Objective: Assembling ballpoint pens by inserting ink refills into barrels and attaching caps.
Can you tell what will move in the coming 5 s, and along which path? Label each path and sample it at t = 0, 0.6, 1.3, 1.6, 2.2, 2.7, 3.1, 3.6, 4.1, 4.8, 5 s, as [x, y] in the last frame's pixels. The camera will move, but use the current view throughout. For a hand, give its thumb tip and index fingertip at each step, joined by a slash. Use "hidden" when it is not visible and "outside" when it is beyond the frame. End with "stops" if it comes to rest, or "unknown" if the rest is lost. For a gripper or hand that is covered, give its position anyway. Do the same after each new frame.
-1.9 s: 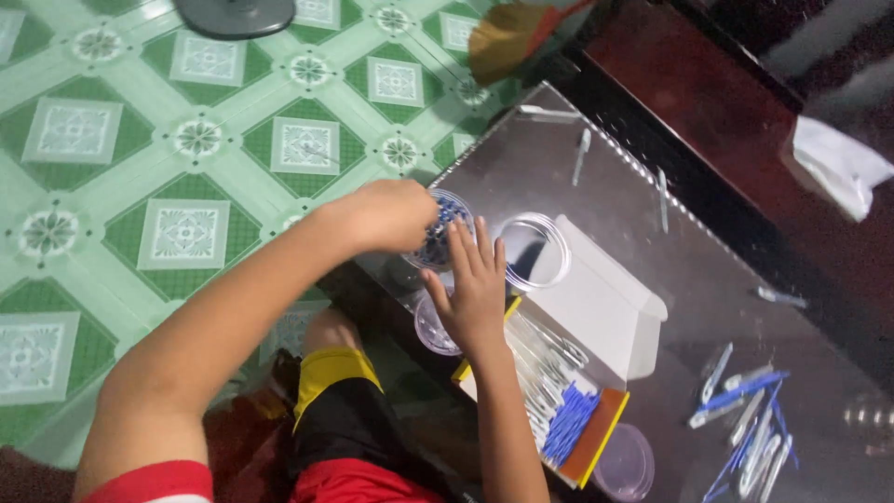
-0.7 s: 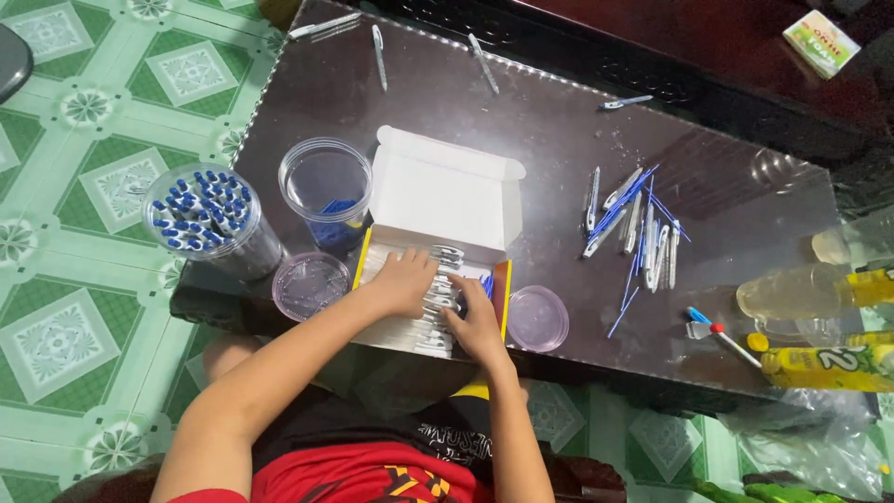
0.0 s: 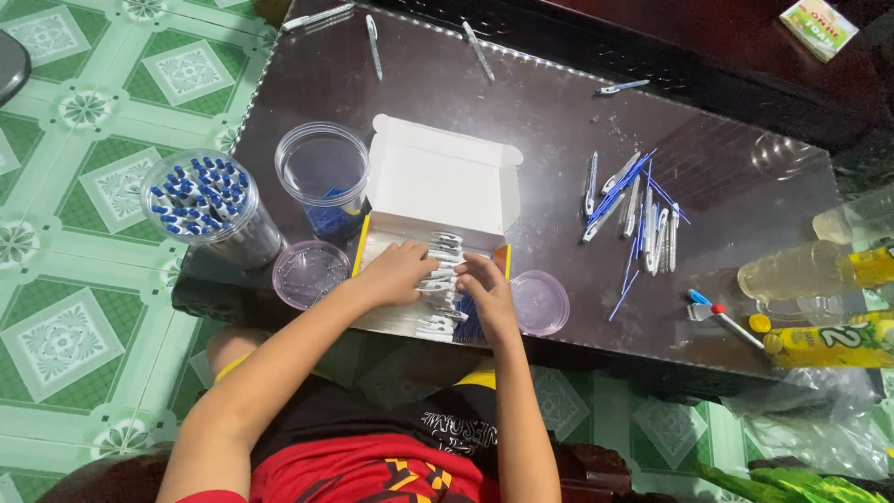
bunch of white and clear pen barrels: [430, 277] [429, 270] [422, 286] [400, 279] [304, 353] [277, 348] [292, 319] [284, 324] [288, 320] [301, 305] [303, 305]
single white and clear pen barrel: hidden hidden hidden [452, 271] [410, 249] hidden hidden hidden hidden hidden hidden
left hand: [411, 287]/[429, 274] [408, 280]/[428, 260] [428, 291]/[444, 268] [413, 282]/[422, 269] [341, 315]/[320, 337] [297, 331]/[281, 343] [308, 309]/[294, 317] [307, 312]/[298, 317] [306, 310]/[298, 315] [325, 303]/[313, 301] [327, 297]/[317, 295]
right hand: [460, 275]/[464, 252] [460, 277]/[461, 256] [428, 294]/[441, 281] [461, 274]/[465, 267] [406, 255]/[407, 240] [319, 298]/[302, 270] [316, 291]/[305, 276] [321, 299]/[300, 284] [307, 273]/[297, 271] [309, 277]/[309, 271] [320, 273]/[324, 270]

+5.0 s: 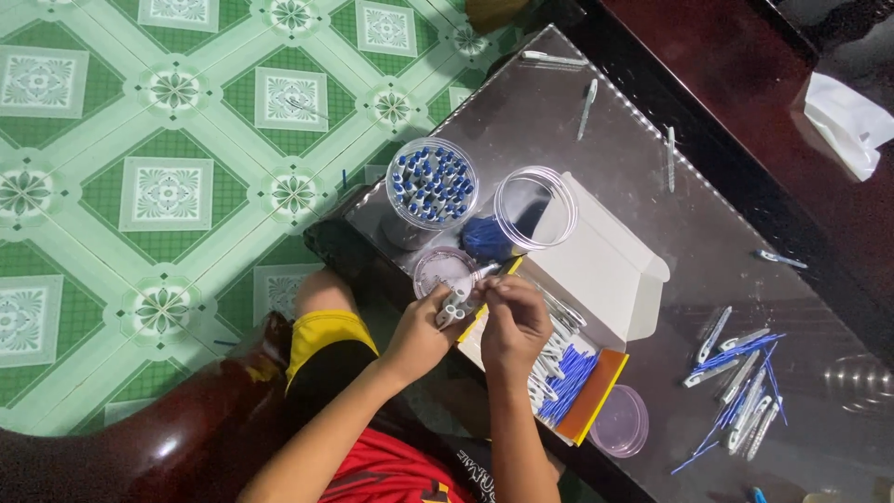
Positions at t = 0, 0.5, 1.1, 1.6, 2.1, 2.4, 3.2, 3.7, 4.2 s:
bunch of white and clear pen barrels: [453, 306] [470, 290] [470, 280] [470, 282] [481, 286] [481, 295] [473, 288] [478, 306] [485, 310]
left hand: [478, 312]/[468, 305] [479, 307]/[474, 300] [467, 297]/[467, 288] [472, 298]/[468, 291] [488, 304]/[484, 293] [490, 313]/[487, 302] [473, 309]/[477, 294] [489, 322]/[481, 314] [498, 327]/[485, 317]
right hand: [492, 292]/[500, 293] [490, 278]/[500, 271] [505, 263]/[507, 250] [507, 270]/[506, 257] [518, 288]/[508, 265] [500, 293]/[494, 274] [490, 289]/[494, 290] [502, 300]/[495, 301] [513, 295]/[503, 315]

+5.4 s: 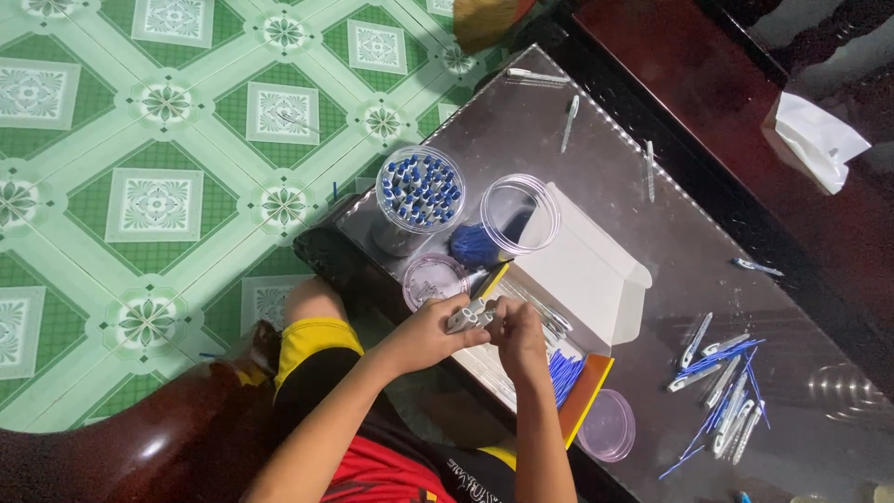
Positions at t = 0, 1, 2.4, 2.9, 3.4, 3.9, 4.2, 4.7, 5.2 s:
bunch of white and clear pen barrels: [468, 317] [473, 317] [450, 313] [464, 328] [463, 322] [449, 398] [436, 324] [557, 295] [612, 358]
left hand: [494, 339]/[462, 336] [485, 328]/[467, 324] [480, 320]/[464, 338] [500, 339]/[484, 336] [489, 335]/[481, 329] [496, 393]/[498, 383] [472, 343]/[460, 305] [610, 322]/[633, 286] [646, 430]/[693, 396]
right hand: [522, 296]/[492, 323] [492, 318]/[502, 299] [506, 314]/[499, 311] [483, 321]/[482, 308] [492, 311]/[476, 279] [565, 364]/[565, 315] [548, 357]/[526, 361] [579, 368]/[561, 349] [750, 372]/[779, 358]

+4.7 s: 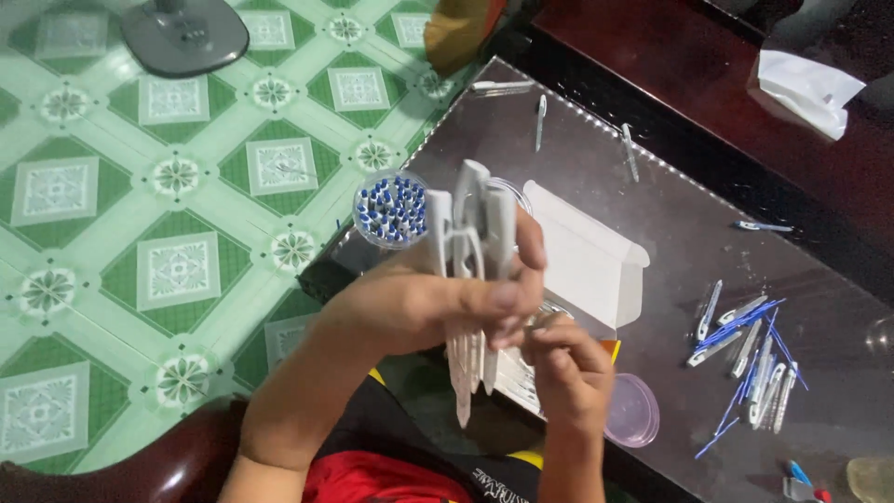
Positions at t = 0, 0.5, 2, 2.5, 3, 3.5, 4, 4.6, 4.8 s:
bunch of white and clear pen barrels: [471, 286] [530, 335] [509, 276] [509, 273] [460, 253] [436, 267] [430, 292] [467, 323] [473, 324]
left hand: [517, 302]/[539, 267] [561, 395]/[611, 358] [558, 291]/[538, 285] [556, 291]/[543, 292] [503, 272]/[521, 241] [472, 292]/[479, 255] [452, 309]/[451, 284] [470, 337]/[480, 306] [470, 339]/[485, 306]
right hand: [552, 356]/[535, 341] [666, 327]/[700, 311] [540, 212]/[542, 217] [541, 233]/[532, 236] [478, 234]/[489, 219] [440, 267]/[445, 236] [484, 282]/[488, 271] [490, 324]/[498, 316] [492, 329]/[499, 322]

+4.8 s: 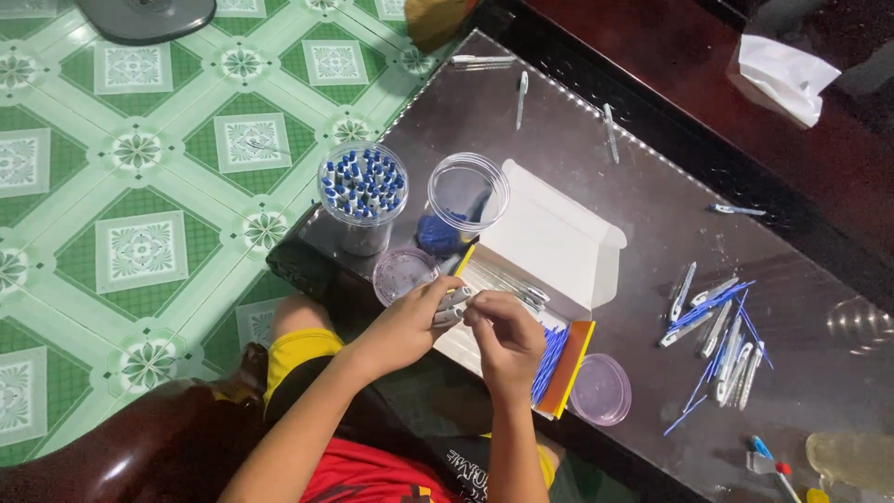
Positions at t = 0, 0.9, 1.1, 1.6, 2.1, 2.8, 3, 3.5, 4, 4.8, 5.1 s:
bunch of white and clear pen barrels: [450, 307] [484, 350] [492, 339] [505, 350] [523, 361] [518, 400] [519, 407] [525, 417] [524, 421] [527, 429] [525, 430]
bunch of blue ink refills: hidden hidden hidden [562, 358] [627, 368] [664, 393] [662, 400] [661, 411] [678, 431] [661, 440] [652, 428]
left hand: [447, 323]/[462, 289] [485, 363]/[503, 332] [494, 348]/[512, 318] [508, 365]/[524, 334] [541, 387]/[542, 365] [526, 443]/[544, 426] [525, 451]/[549, 434] [530, 462]/[541, 438] [528, 466]/[540, 441] [533, 470]/[552, 451] [527, 470]/[557, 448]
right hand: [468, 312]/[475, 305] [536, 362]/[551, 365] [528, 370]/[547, 373] [558, 361]/[558, 364] [616, 366]/[610, 368] [641, 393]/[638, 379] [636, 403]/[637, 391] [627, 409]/[633, 402] [625, 422]/[635, 414] [615, 430]/[622, 422] [616, 423]/[620, 415]

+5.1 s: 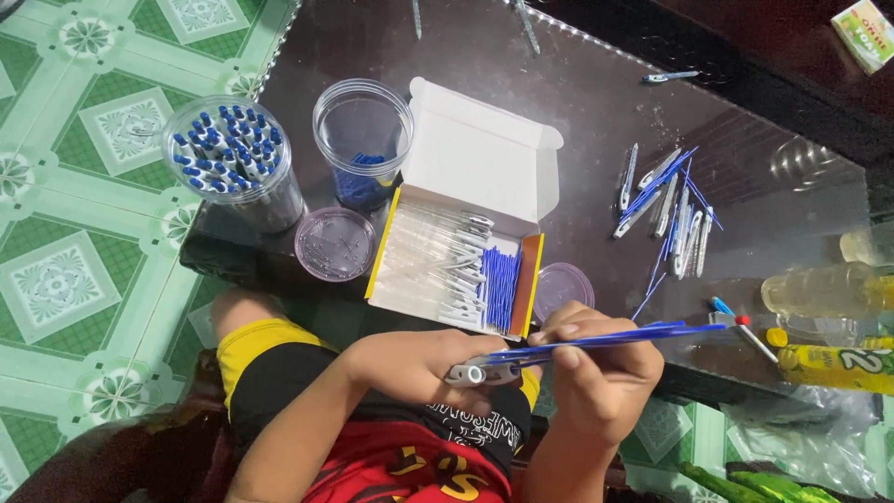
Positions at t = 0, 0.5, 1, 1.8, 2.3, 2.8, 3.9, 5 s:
bunch of white and clear pen barrels: [481, 373] [475, 370] [477, 375] [454, 388] [439, 394] [433, 399] [438, 400] [427, 421]
bunch of blue ink refills: [598, 342] [583, 333] [578, 349] [579, 370] [576, 370] [557, 377] [555, 374] [492, 362]
left hand: [488, 413]/[517, 379] [480, 415]/[506, 385] [478, 419]/[519, 385] [446, 435]/[498, 414] [432, 442]/[494, 418] [429, 450]/[442, 433] [426, 450]/[433, 434] [465, 425]/[469, 430]
right hand: [562, 348]/[565, 337] [545, 342]/[556, 331] [535, 356]/[559, 345] [551, 376]/[574, 361] [542, 378]/[567, 363] [523, 391]/[537, 375] [523, 387]/[544, 371] [462, 373]/[476, 368]

